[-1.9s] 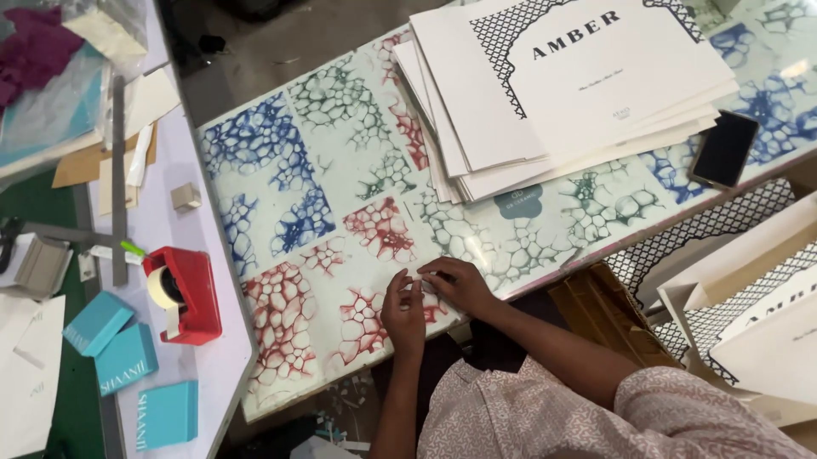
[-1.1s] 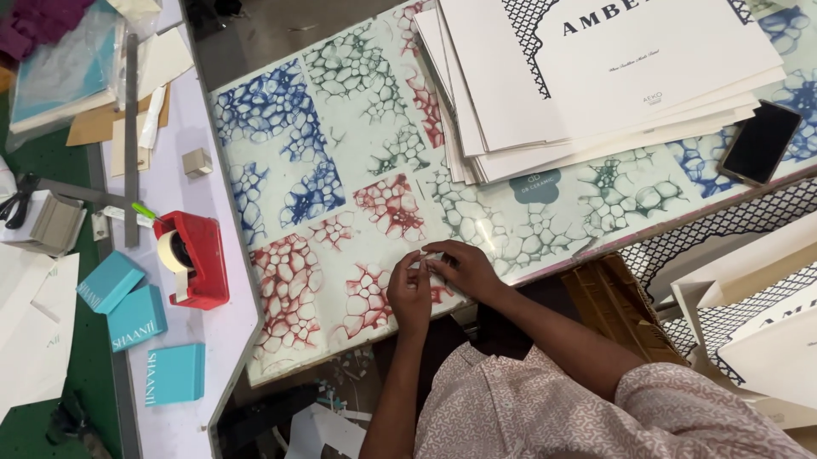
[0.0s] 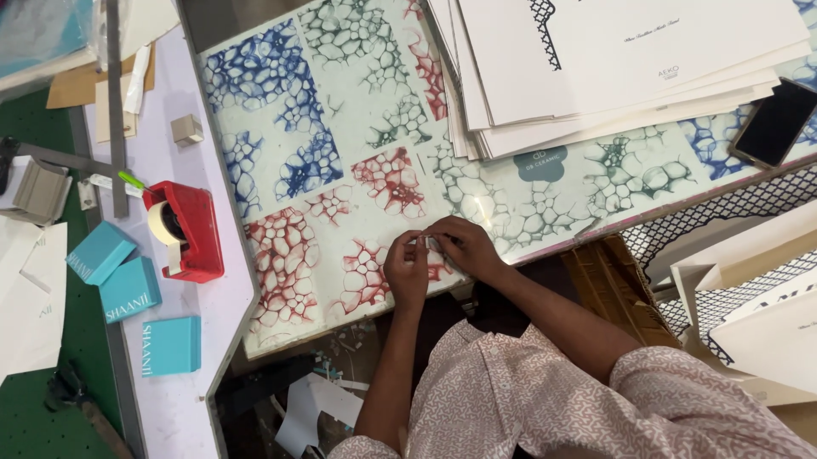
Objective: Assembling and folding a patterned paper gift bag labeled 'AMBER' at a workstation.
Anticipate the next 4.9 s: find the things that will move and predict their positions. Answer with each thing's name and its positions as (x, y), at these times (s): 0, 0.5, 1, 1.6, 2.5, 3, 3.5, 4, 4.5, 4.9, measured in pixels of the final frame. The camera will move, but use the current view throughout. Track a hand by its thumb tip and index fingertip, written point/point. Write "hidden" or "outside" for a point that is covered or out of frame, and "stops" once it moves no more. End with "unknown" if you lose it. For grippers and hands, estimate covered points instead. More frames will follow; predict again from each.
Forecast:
white AMBER paper gift bag: (615, 28) (615, 28) (615, 28) (615, 28) (615, 28) (637, 31) (628, 45) (626, 44) (417, 205) (466, 213)
stack of flat AMBER paper bags: (609, 61) (609, 61) (609, 61) (609, 61) (609, 61) (623, 60) (621, 69) (611, 68) (751, 64) (751, 64)
left hand: (421, 239)/(419, 232) (419, 236)/(418, 230) (423, 234)/(420, 229) (420, 231)/(419, 229) (452, 174)/(438, 162) (478, 152)/(476, 151) (568, 209)/(571, 194) (502, 362)/(529, 339) (230, 275)/(76, 272) (304, 209)/(258, 176)
right hand: (438, 236)/(429, 230) (432, 239)/(427, 229) (433, 231)/(429, 223) (433, 229)/(430, 225) (492, 237)/(493, 242) (622, 267)/(631, 258) (562, 108)/(588, 78) (577, 76)/(565, 64) (589, 196)/(580, 184) (590, 193)/(585, 177)

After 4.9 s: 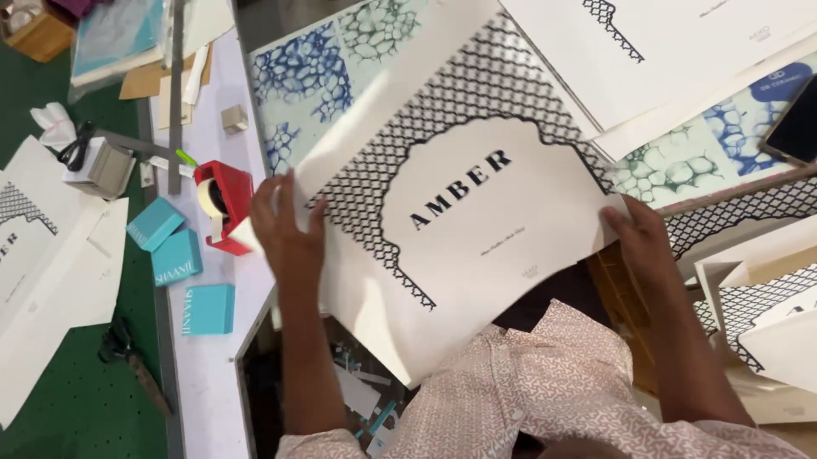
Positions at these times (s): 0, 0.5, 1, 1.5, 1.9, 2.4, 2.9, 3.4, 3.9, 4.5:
white AMBER paper gift bag: (440, 179) (447, 203) (467, 186) (463, 160) (460, 186) (362, 228) (444, 163) (428, 176) (417, 181) (376, 173)
left hand: (326, 206)/(289, 172) (352, 184)/(351, 199) (386, 291)/(350, 255) (393, 304)/(369, 288) (449, 333)/(412, 280) (400, 290)/(390, 273) (406, 279)/(384, 264) (490, 343)/(452, 337) (439, 311)/(408, 330) (510, 352)/(467, 340)
right hand: (602, 214)/(598, 199) (559, 179)/(580, 147) (456, 140)/(466, 151) (378, 289)/(403, 253) (450, 337)/(482, 293) (487, 334)/(496, 287) (479, 233)/(509, 221) (490, 366)/(493, 326) (496, 328)/(501, 270) (444, 284)/(440, 235)

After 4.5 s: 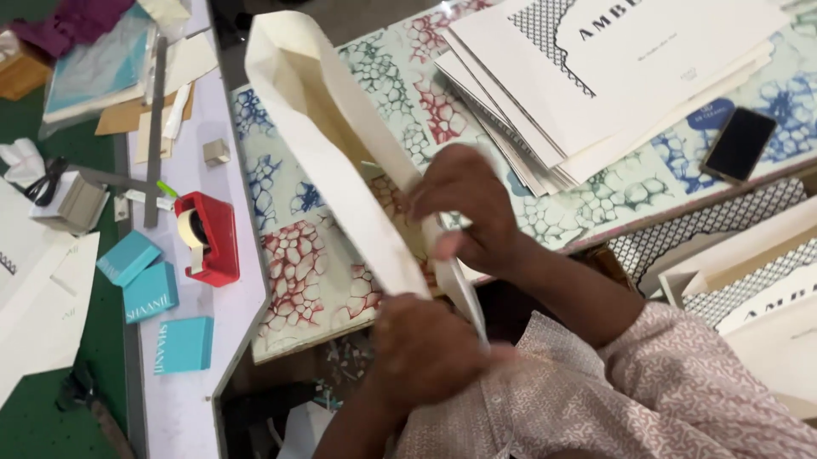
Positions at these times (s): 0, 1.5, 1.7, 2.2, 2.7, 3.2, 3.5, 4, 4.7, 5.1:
white AMBER paper gift bag: (357, 179) (378, 212) (376, 218) (377, 213) (381, 209) (350, 225) (365, 230) (385, 219) (368, 216) (351, 223)
left hand: (496, 351)/(454, 343) (424, 262)/(402, 239) (431, 265)/(409, 237) (326, 288)/(297, 270) (349, 323)/(310, 284) (345, 337)/(323, 329) (357, 333)/(343, 328) (371, 322)/(379, 322) (400, 295)/(403, 275) (440, 282)/(445, 273)
right hand: (427, 280)/(421, 237) (454, 219)/(457, 203) (445, 226)/(446, 203) (441, 232)/(453, 204) (465, 255)/(451, 224) (477, 225)/(460, 211) (465, 232)/(448, 214) (477, 233)/(456, 219) (482, 264)/(494, 218) (471, 279)/(476, 232)

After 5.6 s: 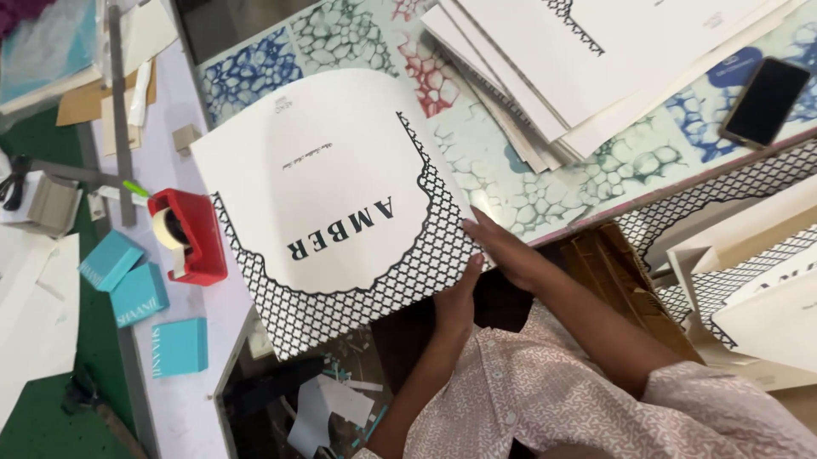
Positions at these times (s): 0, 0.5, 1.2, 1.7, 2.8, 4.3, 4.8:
white AMBER paper gift bag: (334, 207) (354, 187) (358, 181) (353, 185) (382, 188) (391, 213) (392, 221)
left hand: (477, 260)/(462, 244) (492, 258)/(487, 248) (479, 258)/(498, 280) (483, 265)/(494, 270) (337, 259)/(290, 246) (328, 273)/(286, 269) (302, 218)/(263, 217)
right hand: (469, 218)/(459, 209) (482, 217)/(470, 212) (477, 225)/(470, 234) (469, 243)/(475, 262) (497, 187)/(523, 149) (468, 214)/(475, 171) (462, 209)/(475, 165)

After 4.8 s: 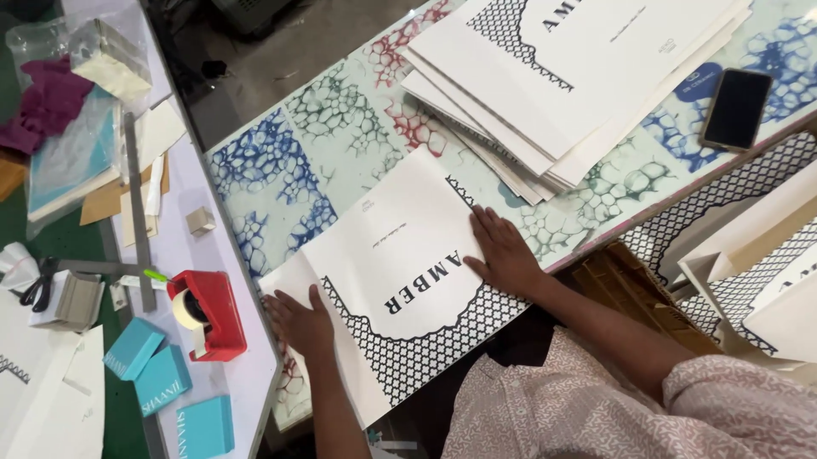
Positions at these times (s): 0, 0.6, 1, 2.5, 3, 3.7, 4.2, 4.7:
white AMBER paper gift bag: (398, 278) (402, 288) (397, 287) (404, 296) (392, 267) (383, 244) (393, 256) (403, 253)
left hand: (311, 287)/(273, 291) (305, 285)/(273, 284) (306, 278)/(270, 278) (311, 278)/(271, 282) (353, 334)/(304, 333) (341, 311)/(299, 310) (360, 343)/(321, 325) (446, 300)/(401, 275)
right hand: (464, 258)/(470, 215) (415, 199)/(431, 160) (410, 194)/(427, 155) (469, 281)/(487, 233) (451, 212)/(457, 174) (458, 229)/(456, 195) (471, 234)/(467, 216) (452, 259)/(462, 222)

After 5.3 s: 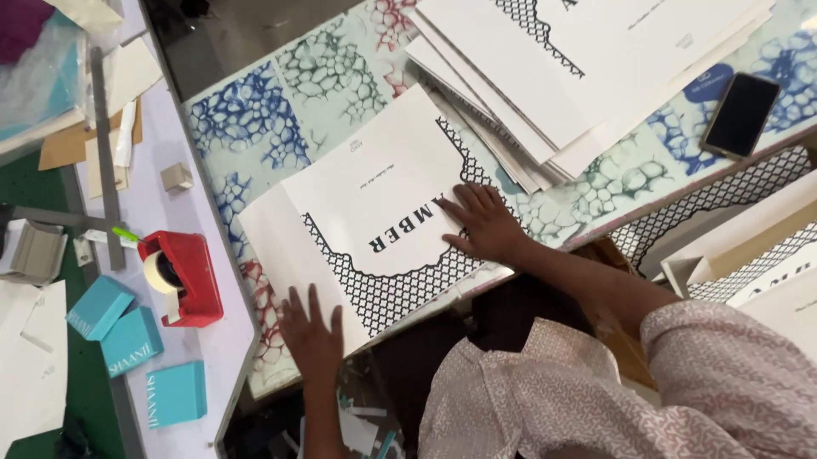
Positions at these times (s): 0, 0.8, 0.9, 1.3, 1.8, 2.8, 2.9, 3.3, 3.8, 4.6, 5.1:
white AMBER paper gift bag: (383, 217) (379, 223) (379, 220) (359, 219) (366, 219) (403, 243) (403, 244) (397, 225) (379, 222) (372, 227) (369, 231)
left hand: (342, 305)/(314, 283) (344, 313)/(306, 291) (344, 309)/(307, 287) (291, 319)/(268, 312) (285, 329)/(279, 314) (339, 357)/(305, 323) (336, 340)/(312, 320) (332, 345)/(310, 322) (312, 314)/(314, 313) (354, 338)/(340, 346) (350, 347)/(333, 338)
right hand: (445, 237)/(442, 197) (451, 226)/(452, 203) (452, 223)/(453, 205) (455, 261)/(454, 207) (470, 206)/(469, 193) (482, 199)/(469, 198) (482, 200)/(469, 199) (494, 201)/(498, 211) (483, 219)/(492, 200) (443, 244)/(447, 207) (441, 246)/(445, 210)

